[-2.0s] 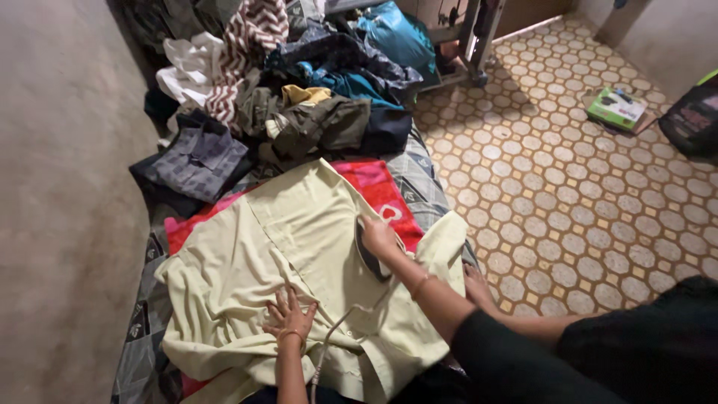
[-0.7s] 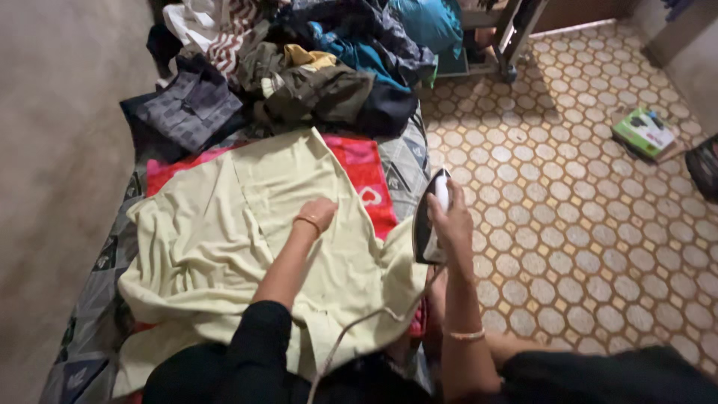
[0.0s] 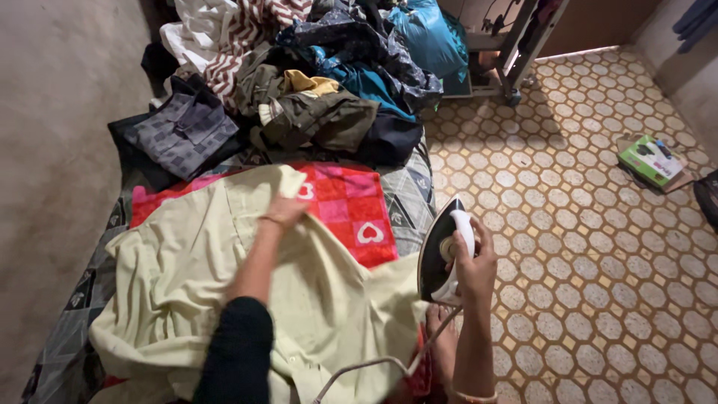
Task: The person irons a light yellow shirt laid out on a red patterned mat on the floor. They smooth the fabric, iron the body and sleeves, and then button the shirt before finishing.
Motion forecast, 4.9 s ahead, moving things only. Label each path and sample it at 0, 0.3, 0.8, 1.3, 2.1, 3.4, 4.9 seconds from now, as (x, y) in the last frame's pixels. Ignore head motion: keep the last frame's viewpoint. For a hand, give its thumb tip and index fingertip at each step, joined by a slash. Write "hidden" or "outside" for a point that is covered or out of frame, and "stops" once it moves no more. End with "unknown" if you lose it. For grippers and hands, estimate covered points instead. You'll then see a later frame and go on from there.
light yellow shirt: (269, 286) (238, 303) (197, 314) (184, 315) (164, 343) (189, 328) (192, 331)
black and white electric iron: (445, 254) (444, 258) (415, 251) (369, 179) (321, 221) outside outside
left hand: (304, 210)/(300, 210) (161, 258)/(151, 251) (193, 282)/(184, 270) (308, 344)/(305, 334) (307, 290)/(296, 266) (11, 386)/outside (205, 284)/(200, 281)
right hand: (457, 234)/(471, 218) (455, 236)/(469, 218) (415, 235)/(437, 212) (374, 199)/(381, 189) (325, 258)/(329, 239) (315, 247)/(314, 240) (435, 170)/(429, 165)

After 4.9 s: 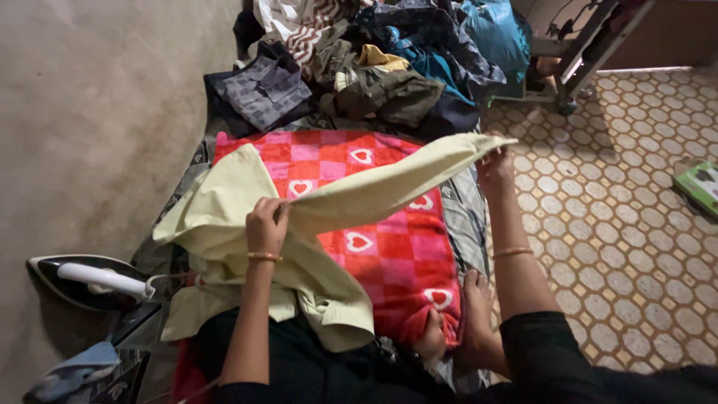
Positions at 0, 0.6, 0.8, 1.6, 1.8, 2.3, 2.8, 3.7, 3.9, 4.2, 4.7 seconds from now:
light yellow shirt: (275, 241) (287, 235) (288, 233) (284, 233) (282, 237) (278, 235) (273, 239) (272, 232) (278, 242) (278, 242) (277, 249)
left hand: (290, 204)/(285, 201) (377, 209)/(363, 200) (367, 207)/(358, 202) (346, 208)/(342, 208) (319, 208)/(316, 208) (319, 217)/(312, 218) (292, 214)/(292, 212) (335, 250)/(338, 241) (357, 258)/(363, 246) (367, 262)/(374, 253) (325, 235)/(316, 232)
right hand: (501, 140)/(496, 134) (496, 85)/(496, 73) (497, 76)/(496, 68) (489, 58)/(488, 46) (487, 47)/(489, 41) (495, 9)/(494, 6) (485, 4)/(502, 6) (464, 54)/(450, 57) (481, 141)/(452, 141) (461, 142)/(453, 148) (393, 202)/(394, 193)

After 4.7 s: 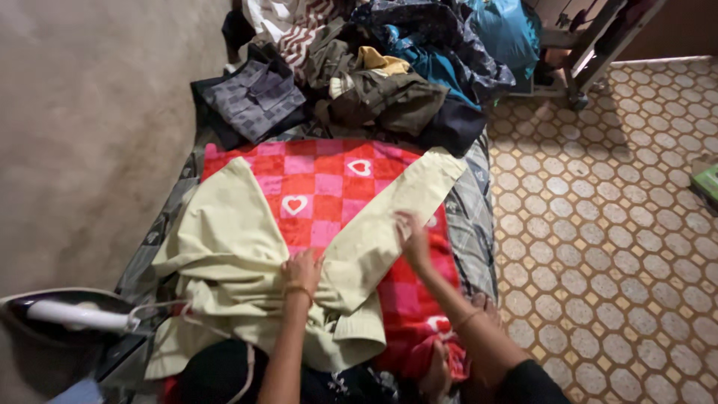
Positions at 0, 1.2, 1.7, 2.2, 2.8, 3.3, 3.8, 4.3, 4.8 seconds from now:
left hand: (325, 259)/(315, 255) (336, 247)/(334, 262) (337, 259)/(343, 266) (328, 245)/(324, 248) (332, 250)/(324, 252) (336, 248)/(327, 253) (316, 247)/(313, 251) (365, 265)/(344, 243) (361, 265)/(342, 243)
right hand: (396, 225)/(398, 215) (362, 324)/(355, 319) (361, 322)/(358, 318) (369, 316)/(379, 292) (330, 356)/(338, 363) (358, 301)/(362, 312) (363, 314)/(380, 323) (363, 267)/(362, 242) (444, 173)/(449, 175)

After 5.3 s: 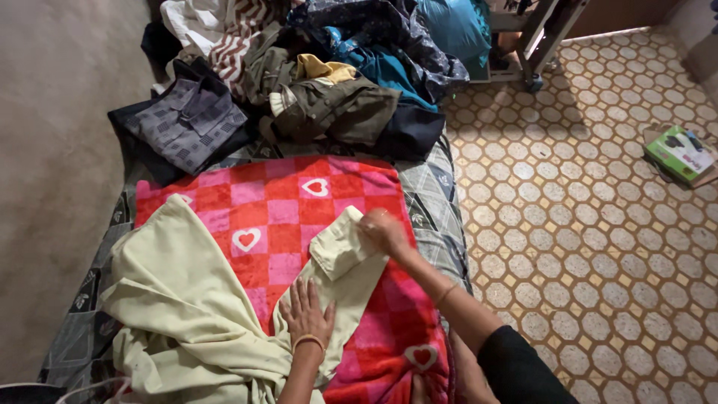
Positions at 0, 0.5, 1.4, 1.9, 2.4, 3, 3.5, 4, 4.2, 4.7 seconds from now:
light yellow shirt: (236, 325) (234, 326) (234, 326) (234, 326) (234, 326) (242, 323) (245, 340) (238, 319) (238, 316) (243, 328)
left hand: (333, 302)/(309, 279) (333, 302)/(310, 279) (335, 301)/(310, 278) (333, 303)/(309, 280) (335, 303)/(311, 280) (339, 299)/(315, 277) (306, 304)/(286, 300) (291, 294)/(279, 294) (302, 290)/(280, 279) (345, 353)/(337, 347)
right hand: (359, 231)/(359, 226) (376, 172)/(374, 175) (379, 193)/(376, 177) (370, 196)/(372, 173) (389, 166)/(404, 147) (362, 223)/(361, 198) (371, 183)/(363, 179) (390, 154)/(378, 156) (386, 166)/(381, 167) (363, 181)/(386, 159)

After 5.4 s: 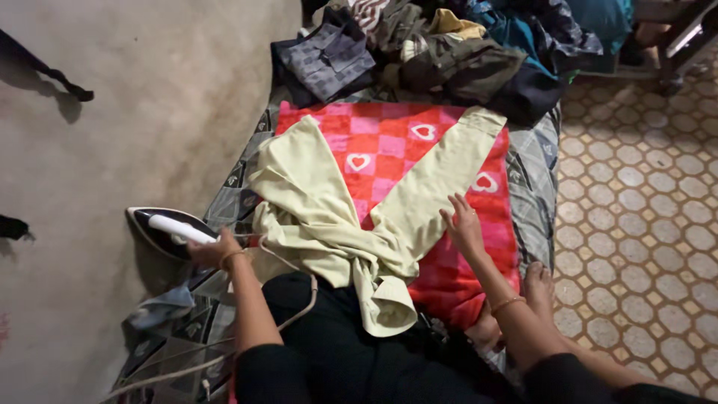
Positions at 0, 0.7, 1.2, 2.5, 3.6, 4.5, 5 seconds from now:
black and white electric iron: (176, 232) (236, 152) (404, 224) (397, 229) (408, 190) (438, 194) (430, 166)
left hand: (220, 223)/(186, 237) (217, 160)/(212, 152) (414, 198)/(410, 205) (378, 244)/(355, 219) (377, 247)/(369, 226) (380, 244)/(371, 223) (381, 241)/(368, 222)
right hand: (440, 213)/(450, 198) (478, 185)/(483, 169) (488, 211)/(491, 197) (397, 218)/(397, 198) (407, 177)/(409, 155) (437, 179)/(443, 160) (430, 149)/(434, 129)

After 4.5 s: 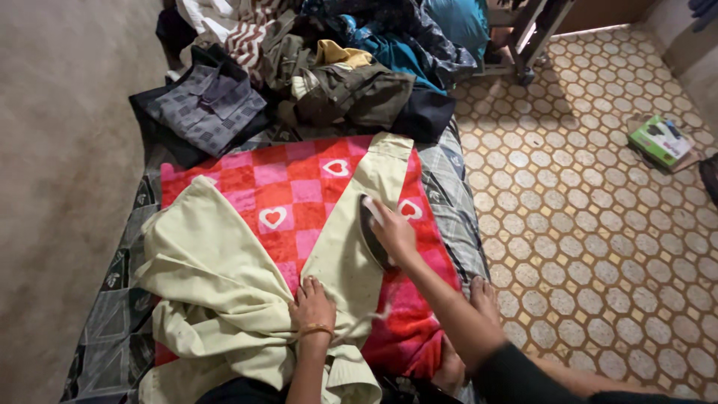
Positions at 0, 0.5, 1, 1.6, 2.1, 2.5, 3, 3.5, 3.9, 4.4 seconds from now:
black and white electric iron: (378, 232) (364, 202) (417, 267) (427, 277) (372, 276) (355, 256) (369, 242) (374, 233) (376, 225) (378, 212)
left hand: (328, 300)/(313, 277) (327, 297)/(309, 278) (324, 288)/(302, 267) (345, 320)/(338, 309) (319, 254)/(305, 238) (319, 274)/(301, 258) (317, 264)/(297, 248) stops
right hand: (374, 222)/(376, 200) (360, 189)/(361, 168) (415, 253)/(416, 230) (423, 262)/(425, 232) (363, 270)/(359, 242) (351, 248)/(349, 225) (367, 235)/(367, 211) (370, 224)/(371, 201) (373, 216)/(373, 192) (379, 203)/(383, 180)

